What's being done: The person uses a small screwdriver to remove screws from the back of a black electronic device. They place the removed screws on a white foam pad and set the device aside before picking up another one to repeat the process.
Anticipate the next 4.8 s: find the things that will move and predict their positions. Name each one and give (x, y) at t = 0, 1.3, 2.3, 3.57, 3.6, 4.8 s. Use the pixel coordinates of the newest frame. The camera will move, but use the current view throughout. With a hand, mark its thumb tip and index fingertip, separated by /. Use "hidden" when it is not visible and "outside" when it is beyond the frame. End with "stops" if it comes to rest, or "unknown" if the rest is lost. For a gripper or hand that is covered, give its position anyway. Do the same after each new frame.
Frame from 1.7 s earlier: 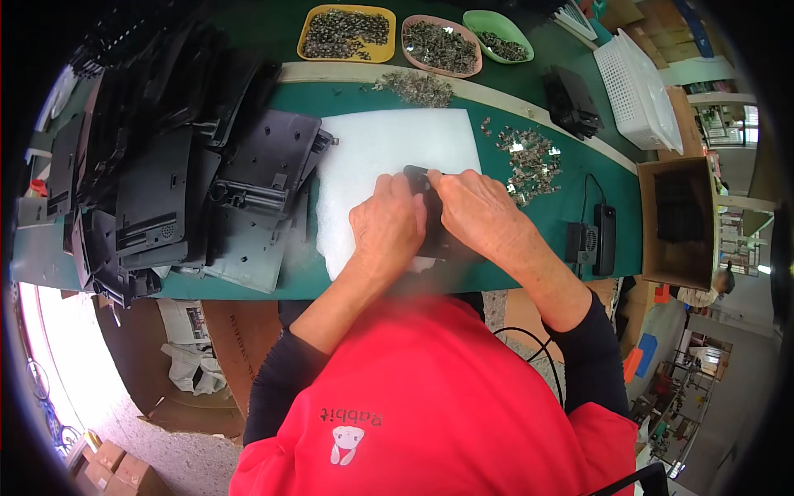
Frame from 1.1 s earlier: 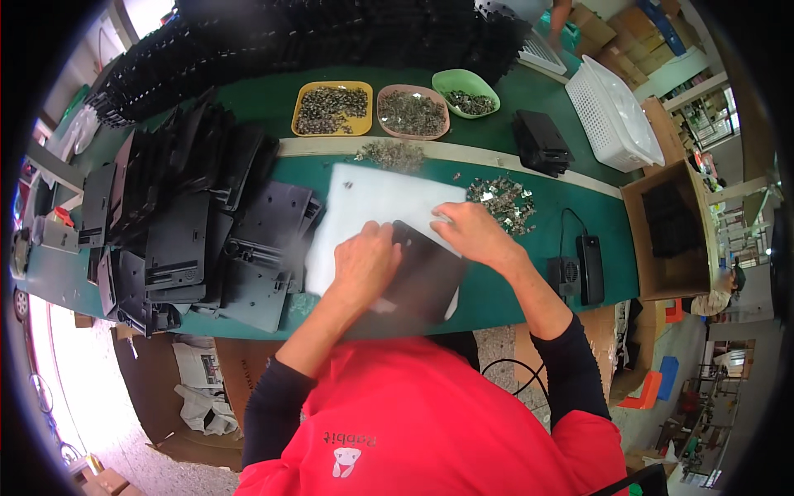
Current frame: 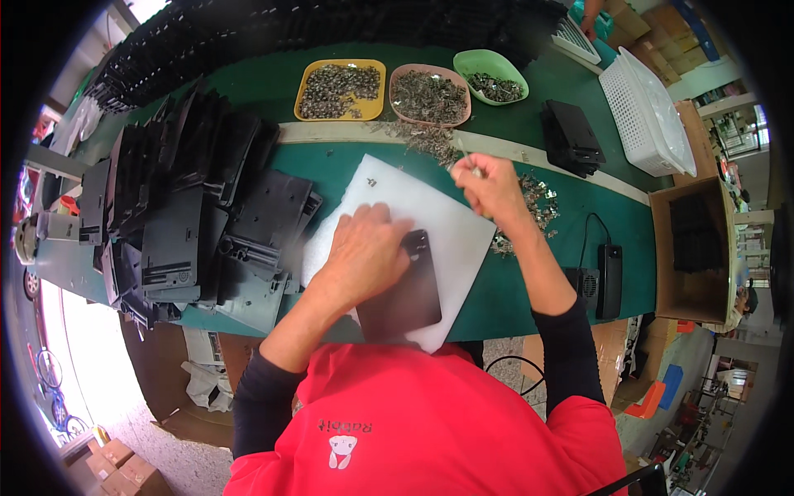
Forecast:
black plastic device panel: (403, 291) (395, 279) (386, 259) stops
small screwdriver: (473, 166) (429, 216) (436, 225) (420, 238) (420, 237) (419, 245)
left hand: (400, 248)/(402, 222) (392, 288)/(342, 247) (382, 221)/(392, 206) (394, 222)/(387, 205) (398, 224)/(386, 206) (402, 233)/(387, 208)
right hand: (453, 172)/(453, 178) (425, 240)/(424, 239) (432, 232)/(427, 227) (439, 234)/(435, 231) (440, 234)/(435, 231) (440, 234)/(442, 230)

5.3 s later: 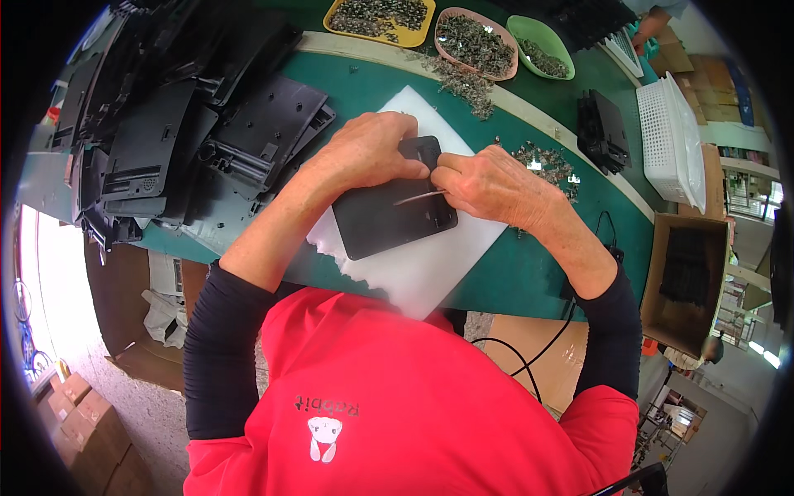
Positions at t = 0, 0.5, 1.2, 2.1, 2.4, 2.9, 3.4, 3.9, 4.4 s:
black plastic device panel: (393, 202) (394, 202) (393, 201) (397, 205) (395, 221) (392, 219) (391, 223) (379, 223) (386, 236)
small screwdriver: (431, 195) (442, 183) (453, 165) (469, 173) (444, 199) (435, 192) (436, 197) (438, 208) (434, 214)
left hand: (417, 174)/(405, 143) (416, 173)/(402, 144) (416, 174)/(398, 145) (431, 176)/(394, 148) (428, 188)/(391, 153) (414, 178)/(381, 153) (417, 184)/(383, 158) (393, 164)/(365, 155) (384, 41)/(386, 39)
right hand: (452, 185)/(447, 180) (454, 187)/(458, 184) (448, 185)/(446, 180) (481, 196)/(472, 185) (463, 229)/(452, 198) (459, 230)/(445, 191) (450, 233)/(442, 195) (444, 221)/(446, 202) (436, 226)/(441, 202)

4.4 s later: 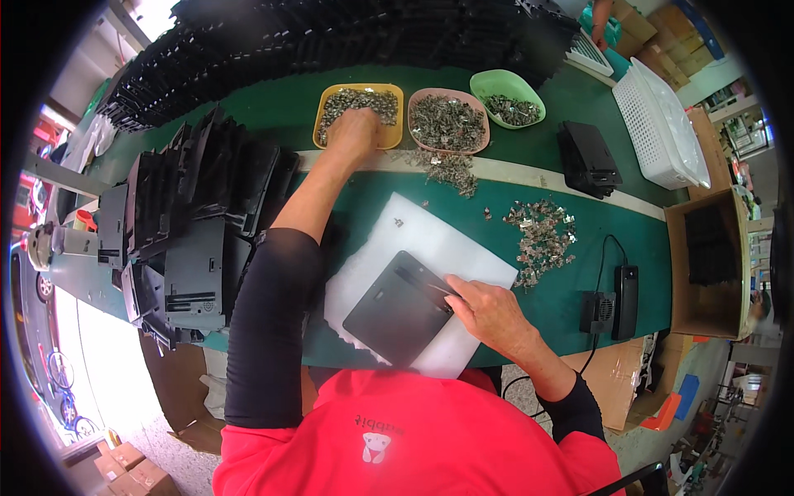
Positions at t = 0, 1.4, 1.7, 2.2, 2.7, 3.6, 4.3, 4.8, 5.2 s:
small screwdriver: (447, 291) (455, 246) (437, 281) (450, 265) (460, 284) (443, 293) (446, 304) (428, 282) (425, 280)
left hand: (373, 138)/(374, 136) (429, 263)/(431, 260) (429, 302)/(429, 277) (429, 283)/(425, 278) (405, 274)/(404, 281) (380, 269)/(374, 268) (389, 269)/(384, 264) (400, 273)/(403, 267) (404, 270)/(405, 263)
right hand: (450, 302)/(451, 280) (438, 261)/(436, 258) (435, 290)/(425, 283) (435, 280)/(435, 278) (443, 281)/(449, 269) (433, 297)/(443, 295) (440, 307)/(446, 304) (448, 311)/(441, 283) (445, 310)/(438, 280)

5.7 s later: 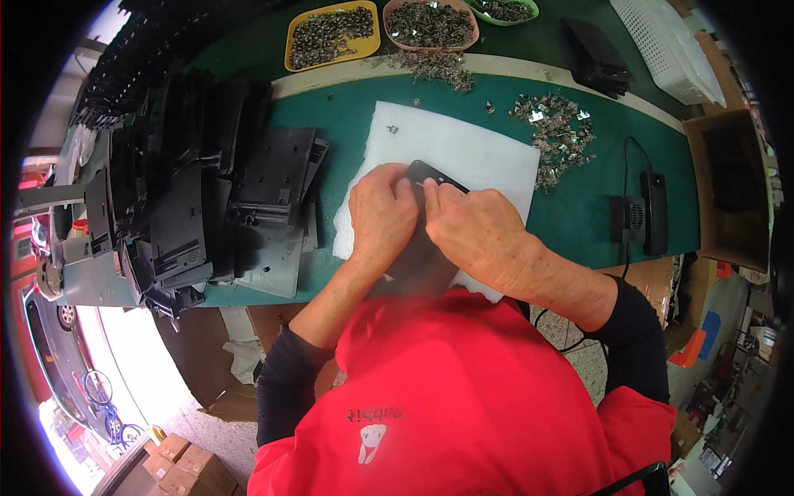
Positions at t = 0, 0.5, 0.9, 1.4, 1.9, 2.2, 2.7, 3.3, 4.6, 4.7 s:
black plastic device panel: (422, 236) (453, 199) (415, 191) stops
small screwdriver: (426, 186) (526, 128) (471, 214) (466, 223) (462, 227) (518, 174) (463, 171) (494, 141) (459, 133) (471, 129)
left hand: (403, 182)/(405, 175) (429, 160)/(441, 137) (442, 248)/(449, 230) (449, 230)/(447, 216) (445, 232)/(445, 220) (452, 239)/(448, 211) (451, 255)/(456, 230) (449, 248)/(454, 221) (459, 240)/(460, 227) (459, 238)/(460, 225)
right hand: (451, 219)/(435, 186) (545, 162)/(527, 140) (490, 222)/(491, 219) (481, 231)/(486, 233) (478, 239)/(484, 238) (508, 195)/(500, 198) (465, 166)/(441, 150) (477, 123)/(458, 105) (445, 130)/(418, 130) (451, 132)/(424, 135)

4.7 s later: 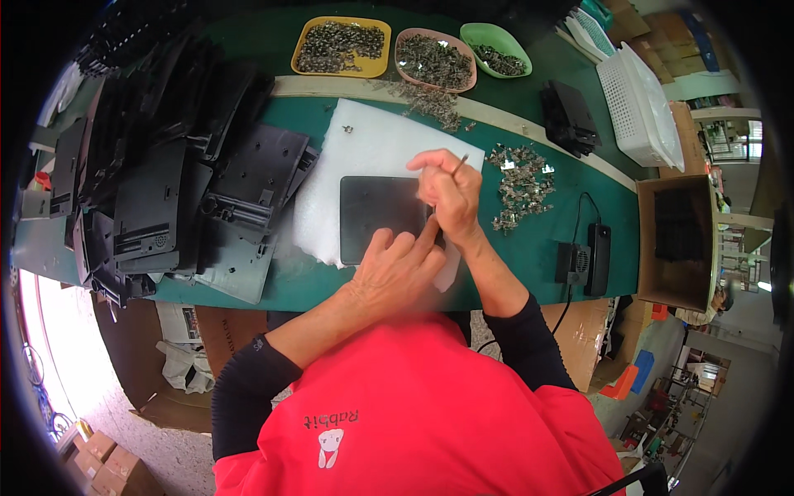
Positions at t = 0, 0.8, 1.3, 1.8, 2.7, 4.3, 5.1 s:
black plastic device panel: (386, 216) (393, 216) (466, 137) (516, 134) (571, 111) stops
black plastic device panel: (258, 174) (258, 174) (258, 174) (258, 174) (276, 165) (368, 190) (431, 245)
small screwdriver: (454, 170) (475, 143) (534, 155) (587, 170) (564, 127) (532, 168) (500, 228)
left hand: (422, 267)/(426, 255) (416, 254)/(417, 253) (437, 151)/(432, 149) (441, 121)/(446, 121) (305, 182)/(286, 145) (343, 205)/(332, 193) (428, 263)/(423, 207)
right hand: (435, 169)/(411, 167) (457, 142)/(442, 137) (454, 173)/(443, 165) (552, 161)/(549, 154) (563, 126)/(573, 124) (492, 162)/(493, 162) (466, 227)/(466, 222)

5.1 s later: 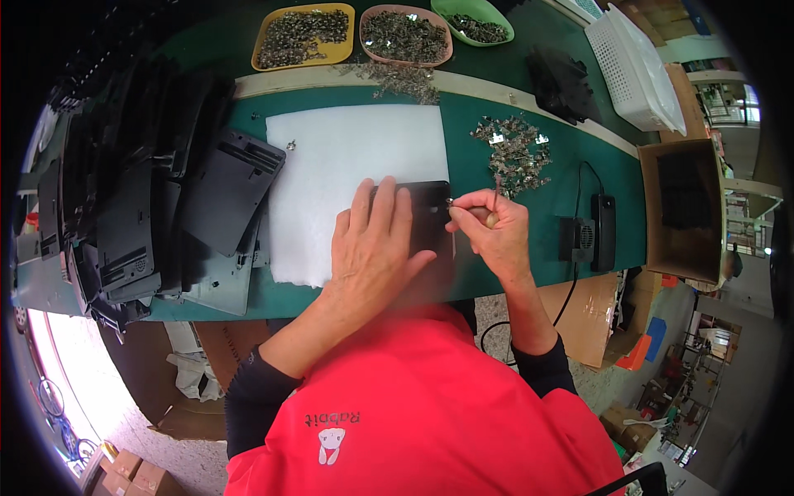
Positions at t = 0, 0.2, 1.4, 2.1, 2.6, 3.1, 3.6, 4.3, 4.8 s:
black plastic device panel: (416, 236) (415, 235) (404, 231) (415, 251) (389, 232) (383, 228) (378, 227) (385, 222) (394, 225)
small screwdriver: (494, 208) (481, 196) (476, 211) (477, 176) (384, 185) (372, 184) (367, 178) stops
left hand: (419, 252)/(405, 194) (420, 251)/(405, 192) (421, 252)/(407, 195) (412, 200)/(405, 178) (367, 206)/(344, 187) (369, 204)/(342, 198) (370, 206)/(347, 199) (366, 208)/(360, 179) (366, 204)/(362, 179)
right hand: (455, 210)/(455, 205) (447, 201)/(450, 192) (449, 202)/(453, 197) (442, 189)/(449, 194) (416, 208)/(394, 185) (404, 211)/(380, 181) (404, 195)/(374, 171) (415, 196)/(384, 174) (416, 187)/(378, 166)

